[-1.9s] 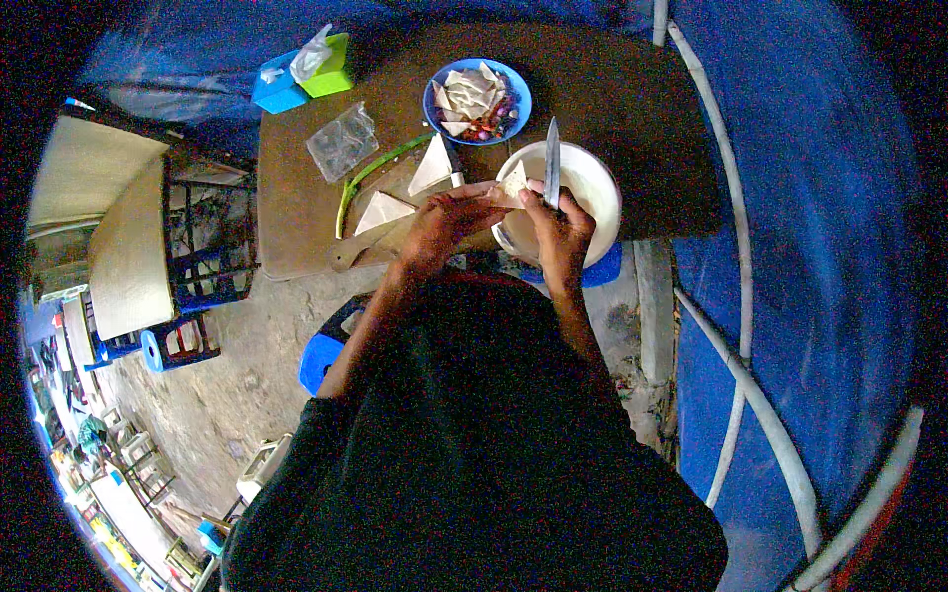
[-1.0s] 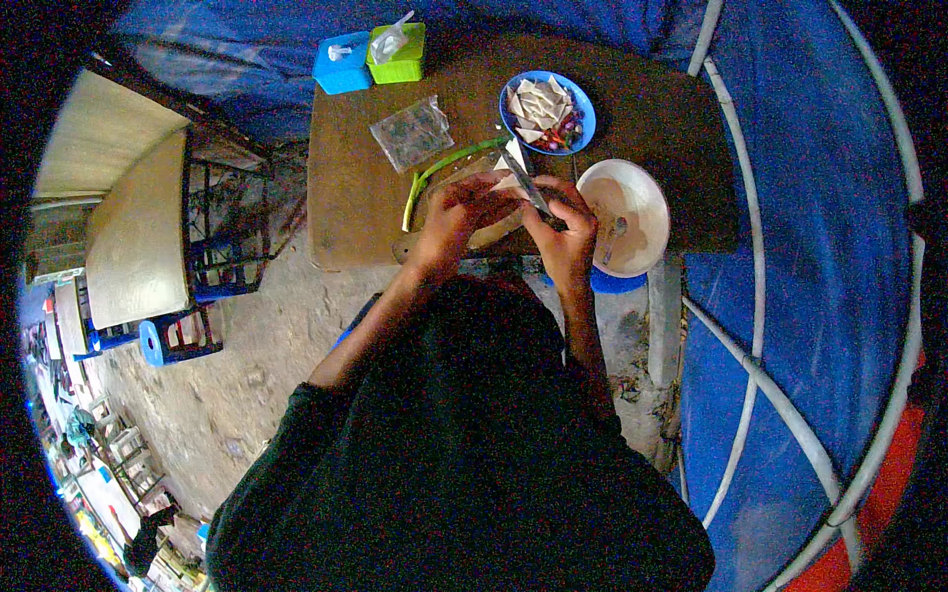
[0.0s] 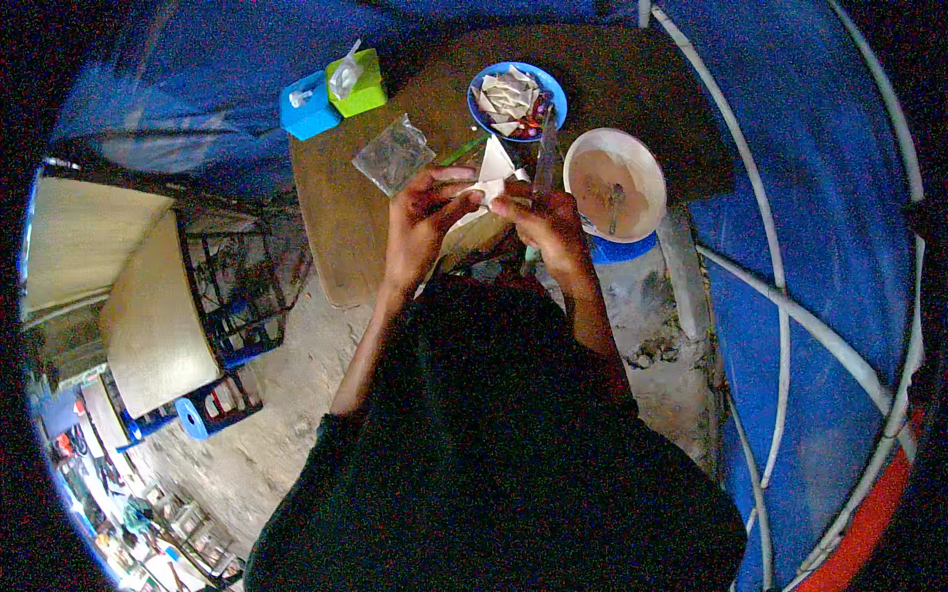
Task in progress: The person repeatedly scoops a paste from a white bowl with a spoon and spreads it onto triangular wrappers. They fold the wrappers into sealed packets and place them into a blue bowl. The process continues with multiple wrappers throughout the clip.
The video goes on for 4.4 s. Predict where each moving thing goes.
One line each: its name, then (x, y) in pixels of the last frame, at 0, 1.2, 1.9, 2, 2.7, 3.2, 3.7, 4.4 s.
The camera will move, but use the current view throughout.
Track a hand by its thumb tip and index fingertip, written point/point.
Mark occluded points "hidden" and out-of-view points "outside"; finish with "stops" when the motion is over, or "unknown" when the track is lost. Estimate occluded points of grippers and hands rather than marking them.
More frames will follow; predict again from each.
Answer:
knife with pale green handle: (544, 172) (636, 220) (618, 204) (617, 205) (621, 211) (611, 198) stops
triangular wrapper: (487, 192) (485, 101) hidden hidden hidden hidden hidden hidden
triangular wrapper: (444, 221) (444, 221) (444, 221) (444, 221) (407, 257) (522, 191) (534, 203) (534, 196)
left hand: (475, 198)/(469, 177) (480, 98)/(469, 102) (438, 234)/(422, 220) (437, 234)/(425, 223) (424, 221)/(420, 221) (538, 189)/(527, 183) (550, 198)/(546, 201) (546, 194)/(542, 196)
right hand: (498, 204)/(497, 197) (642, 245)/(640, 238) (627, 217)/(623, 212) (628, 223)/(624, 218) (627, 225)/(623, 208) (624, 213)/(619, 201) (612, 212)/(612, 209) (609, 203)/(611, 199)

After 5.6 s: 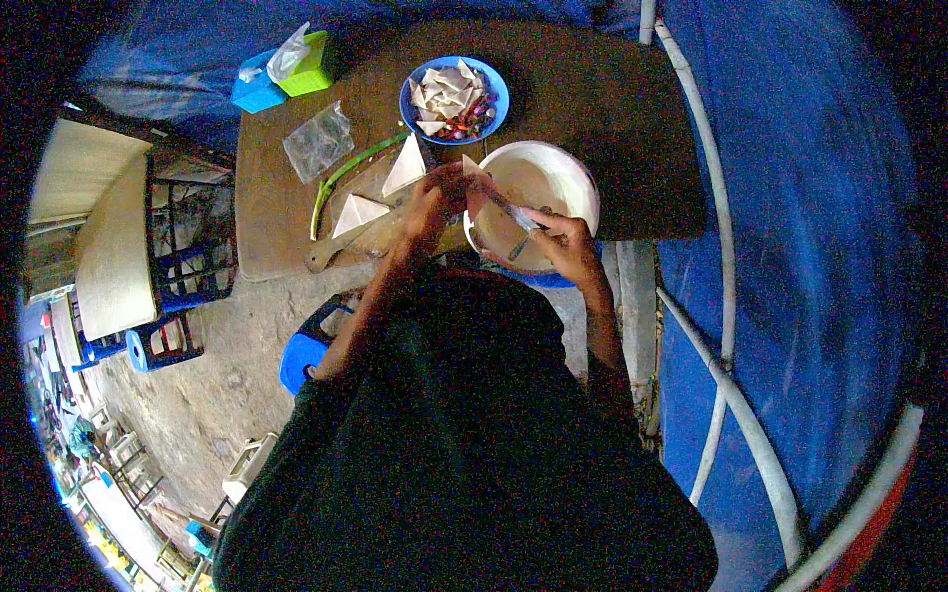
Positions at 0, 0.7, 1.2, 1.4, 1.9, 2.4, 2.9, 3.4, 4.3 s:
knife with pale green handle: (520, 218) (570, 226) (537, 223) (530, 223) (521, 229) (522, 216) (531, 223) (519, 178) (541, 226)
triangular wrapper: (474, 184) (456, 170) (459, 204) (457, 208) (435, 196) (469, 211) (478, 221) (493, 223) (455, 215)
left hand: (454, 177)/(474, 178) (438, 169)/(444, 153) (452, 210)/(462, 204) (448, 203)/(457, 205) (425, 193)/(434, 186) (453, 196)/(471, 198) (467, 201)/(480, 206) (481, 203)/(498, 192) (449, 199)/(450, 193)
right hand: (533, 230)/(523, 210) (579, 243)/(572, 224) (549, 232)/(550, 230) (541, 231)/(542, 223) (532, 230)/(523, 223) (546, 233)/(532, 219) (554, 233)/(543, 217) (515, 218)/(515, 205) (552, 241)/(549, 229)

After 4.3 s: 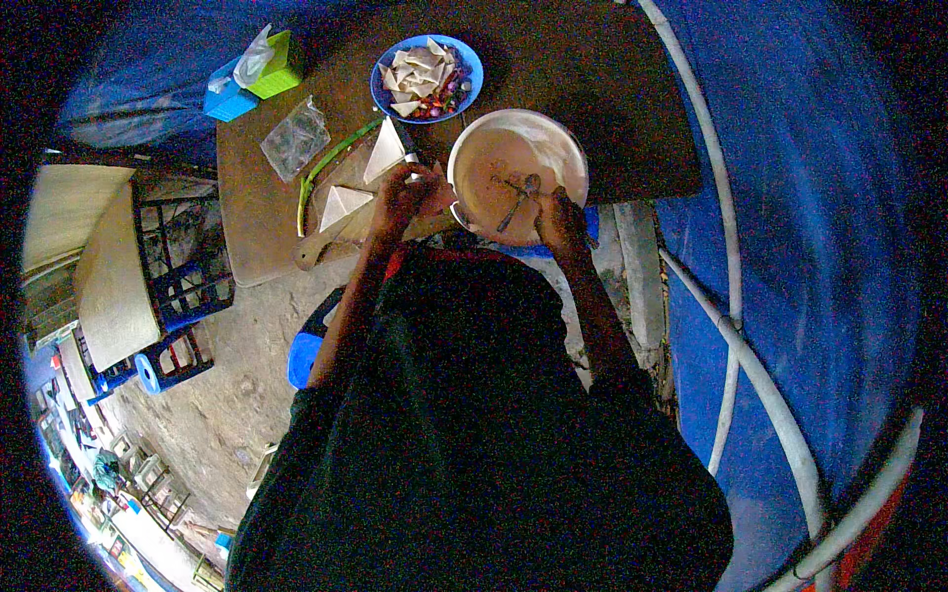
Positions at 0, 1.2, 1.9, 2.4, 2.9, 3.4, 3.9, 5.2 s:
knife with pale green handle: (530, 195) (497, 184) (421, 213) (416, 177) (370, 163) (383, 166) (305, 209) (357, 183)
triangular wrapper: (438, 194) (425, 157) (374, 142) (358, 163) (330, 174) (329, 167) (295, 189) (291, 189)
left hand: (430, 177)/(431, 172) (421, 172)/(427, 144) (368, 159)/(360, 119) (334, 189)/(320, 121) (297, 192)/(306, 172) (286, 193)/(303, 184) (283, 197)/(302, 187) (282, 210)/(279, 193)
right hand: (543, 210)/(539, 198) (521, 207)/(510, 187) (431, 253)/(403, 235) (378, 189)/(391, 172) (328, 188)/(338, 181) (345, 178)/(353, 162) (315, 205)/(295, 178) (305, 203)/(317, 188)

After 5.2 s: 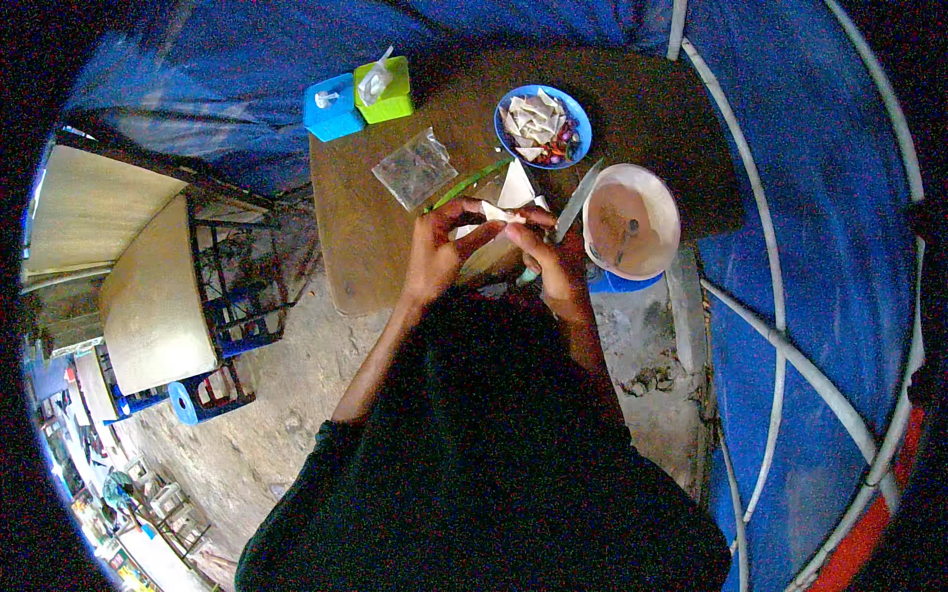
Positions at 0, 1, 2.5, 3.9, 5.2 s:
knife with pale green handle: (567, 218) (581, 236) (579, 228) (659, 231) (621, 240)
triangular wrapper: (499, 215) (502, 233) (521, 230) hidden hidden
left hand: (497, 233)/(491, 216) (500, 246)/(503, 227) (516, 245)/(517, 231) (470, 200)/(454, 192) (435, 232)/(434, 227)
right hand: (514, 229)/(516, 218) (520, 244)/(523, 231) (521, 246)/(526, 229) (665, 250)/(659, 247) (630, 255)/(627, 244)

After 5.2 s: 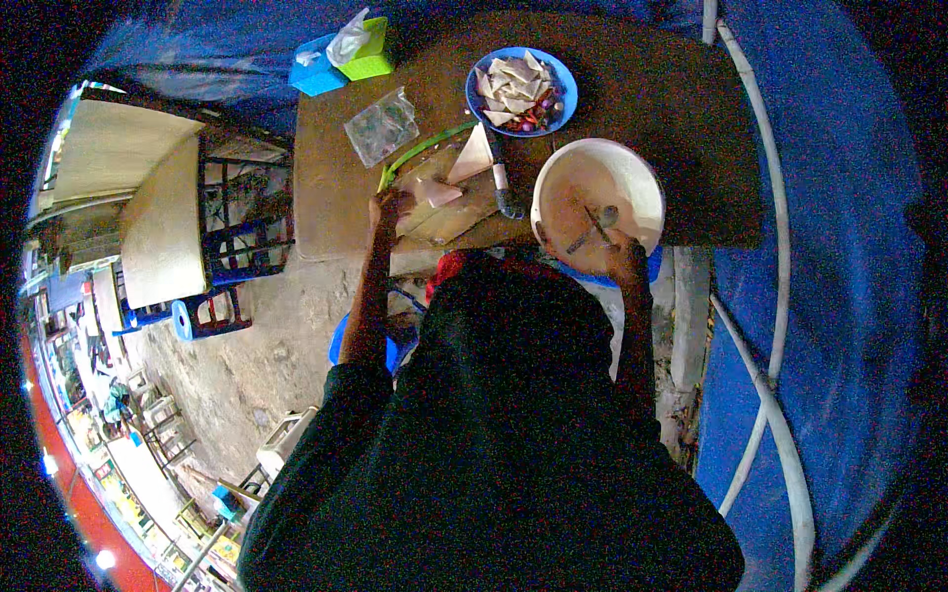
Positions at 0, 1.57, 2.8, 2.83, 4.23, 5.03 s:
knife with pale green handle: (600, 229) (593, 226) (588, 229) (591, 225) (599, 190) (607, 187)
triangular wrapper: (437, 192) (479, 213) (505, 212) (505, 204) (569, 215) (579, 223)
left hand: (401, 190)/(403, 186) (481, 216)/(487, 212) (499, 196)/(508, 188) (498, 194)/(505, 183) (561, 222)/(574, 195) (547, 199)/(565, 195)
right hand: (606, 248)/(608, 235) (596, 235)/(601, 221) (600, 241)/(592, 234) (602, 241)/(594, 233) (585, 215)/(585, 208) (597, 206)/(591, 212)

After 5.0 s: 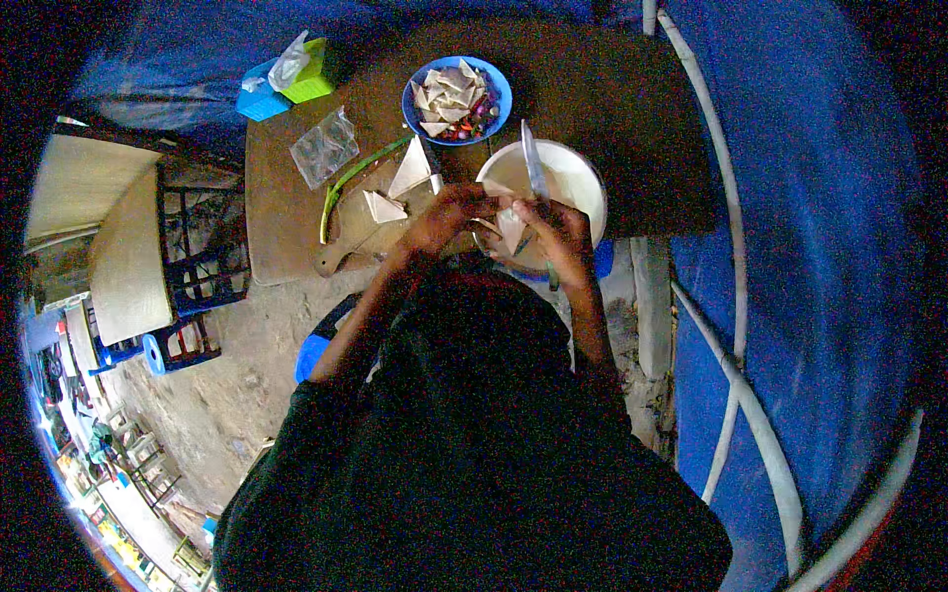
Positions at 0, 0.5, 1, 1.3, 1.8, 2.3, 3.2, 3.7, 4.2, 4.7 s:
knife with pale green handle: (538, 186) (542, 226) (527, 227) (526, 224) (514, 222) (566, 215) (552, 191) (550, 222) (540, 225) (528, 217)
triangular wrapper: (510, 225) (479, 229) (473, 214) (461, 199) (461, 191) (459, 189) (501, 210) (472, 204) (476, 207) (470, 202)
left hand: (475, 204)/(495, 199) (466, 219)/(472, 209) (469, 219)/(476, 216) (454, 210)/(456, 213) (464, 210)/(473, 198) (465, 202)/(465, 182) (486, 208)/(497, 199) (462, 195)/(475, 196) (475, 212)/(474, 200) (470, 207)/(473, 198)
right hand: (528, 206)/(524, 212) (552, 240)/(554, 237) (539, 229)/(536, 221) (539, 233)/(530, 226) (533, 244)/(524, 225) (539, 243)/(545, 221) (522, 208)/(522, 204) (558, 235)/(559, 226) (545, 230)/(545, 223) (538, 226)/(534, 211)

